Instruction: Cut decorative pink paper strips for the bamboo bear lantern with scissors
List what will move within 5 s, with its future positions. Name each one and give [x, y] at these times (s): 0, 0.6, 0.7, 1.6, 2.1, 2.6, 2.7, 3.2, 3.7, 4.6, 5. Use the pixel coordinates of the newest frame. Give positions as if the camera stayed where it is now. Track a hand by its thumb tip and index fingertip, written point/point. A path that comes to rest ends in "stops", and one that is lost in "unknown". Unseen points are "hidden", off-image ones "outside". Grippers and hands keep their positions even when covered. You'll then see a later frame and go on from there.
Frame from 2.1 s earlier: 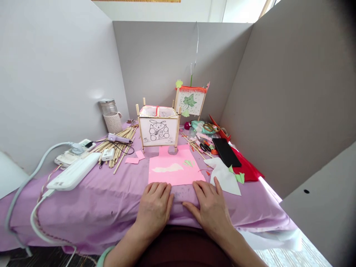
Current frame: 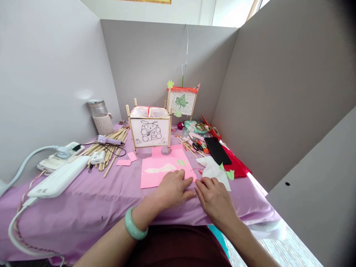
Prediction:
left hand: [196, 194]/[192, 182] [186, 191]/[184, 182] [183, 192]/[179, 185] [153, 196]/[154, 190] [144, 185]/[144, 181] [138, 186]/[140, 186] [138, 184]/[140, 186] [137, 185]/[139, 185] [135, 187]/[138, 180] [141, 204]/[146, 192] [143, 202]/[148, 189]
right hand: [198, 188]/[195, 182] [185, 189]/[188, 175] [184, 191]/[187, 179] [162, 194]/[160, 185] [169, 185]/[168, 172] [148, 186]/[152, 184] [147, 186]/[152, 185] [148, 186]/[152, 183] [144, 192]/[145, 193] [145, 197]/[144, 193] [161, 198]/[159, 189]

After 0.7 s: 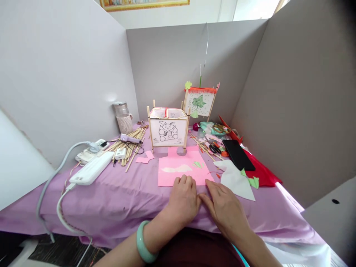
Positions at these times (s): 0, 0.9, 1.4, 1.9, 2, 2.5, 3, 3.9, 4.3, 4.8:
left hand: [200, 195]/[195, 187] [170, 194]/[171, 189] [162, 183]/[162, 179] [156, 183]/[158, 183] [156, 181]/[157, 183] [155, 182]/[156, 182] [153, 184]/[156, 177] [160, 201]/[164, 189] [160, 199]/[165, 187] [165, 194]/[165, 189]
right hand: [201, 193]/[204, 182] [179, 194]/[178, 185] [186, 185]/[185, 172] [166, 184]/[169, 182] [164, 185]/[169, 183] [165, 184]/[169, 182] [162, 189]/[163, 190] [163, 194]/[161, 191] [178, 198]/[176, 189] [204, 198]/[200, 190]

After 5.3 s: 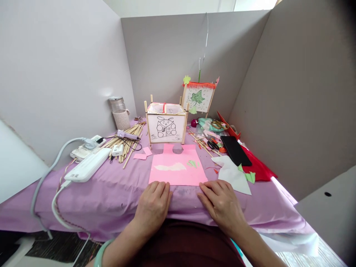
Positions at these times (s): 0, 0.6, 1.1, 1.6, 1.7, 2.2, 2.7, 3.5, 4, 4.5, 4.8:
black-handled scissors: [210, 143] [210, 143] [211, 142] [226, 147] [231, 152] [235, 148] [231, 137] [210, 170] [215, 172] [214, 168] [233, 175]
white paper sheet: [232, 174] [232, 174] [232, 174] [232, 174] [232, 174] [231, 170] [213, 139] stops
left hand: [170, 192]/[172, 185] [163, 189]/[165, 184] [182, 183]/[186, 182] [184, 180]/[187, 182] [185, 181]/[188, 183] [185, 182]/[188, 182] [185, 182]/[188, 184] [208, 184]/[207, 191] [210, 185]/[211, 195] [217, 194]/[219, 207] [197, 176]/[200, 174]
right hand: [202, 192]/[198, 186] [214, 171]/[208, 174] [211, 147]/[214, 145] [222, 150]/[223, 144] [227, 158]/[228, 152] [232, 157]/[233, 149] [227, 138]/[229, 131] [213, 181]/[210, 175] [211, 179]/[209, 162] [214, 176]/[209, 176] [235, 183]/[232, 181]

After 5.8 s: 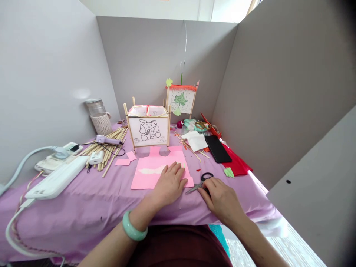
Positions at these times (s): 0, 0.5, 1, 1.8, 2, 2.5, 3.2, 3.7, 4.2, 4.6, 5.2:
black-handled scissors: [201, 183] [201, 184] [200, 185] [200, 185] [200, 187] [198, 187] [197, 185] [197, 182] [196, 183] [197, 185] [193, 185]
right hand: [201, 187]/[206, 190] [196, 187]/[205, 189] [200, 188]/[205, 193] [198, 188]/[202, 193] [199, 191]/[204, 197] [195, 191]/[198, 194] [197, 186]/[201, 190] [198, 184]/[201, 188] [197, 186]/[200, 190] [196, 188]/[201, 194] [192, 188]/[197, 194]

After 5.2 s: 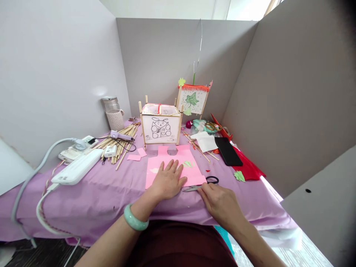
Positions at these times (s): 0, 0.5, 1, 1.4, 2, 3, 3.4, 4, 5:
black-handled scissors: [202, 185] [202, 188] [204, 193] [198, 189] [195, 190] [196, 188] [193, 188] [191, 189] [182, 190]
right hand: [202, 188]/[205, 194] [201, 192]/[205, 199] [204, 197]/[208, 205] [197, 192]/[200, 198] [195, 192]/[197, 199] [199, 188]/[203, 194] [197, 189]/[200, 195] [194, 190]/[199, 197] [186, 190]/[189, 195]

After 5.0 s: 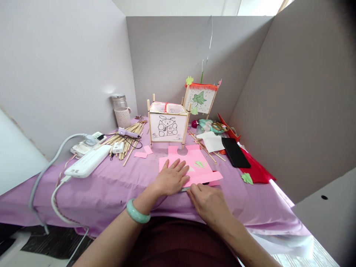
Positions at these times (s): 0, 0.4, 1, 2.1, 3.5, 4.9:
black-handled scissors: [189, 189] [188, 191] [188, 191] [182, 191] [174, 192] [221, 170]
left hand: [189, 178]/[190, 167] [188, 178]/[189, 168] [181, 177]/[184, 166] [181, 177]/[183, 165] [181, 177]/[183, 165] [202, 195]/[209, 195]
right hand: [192, 189]/[195, 194] [193, 193]/[196, 198] [191, 193]/[195, 198] [185, 193]/[188, 199] [178, 195]/[180, 201] [191, 208]/[181, 219]

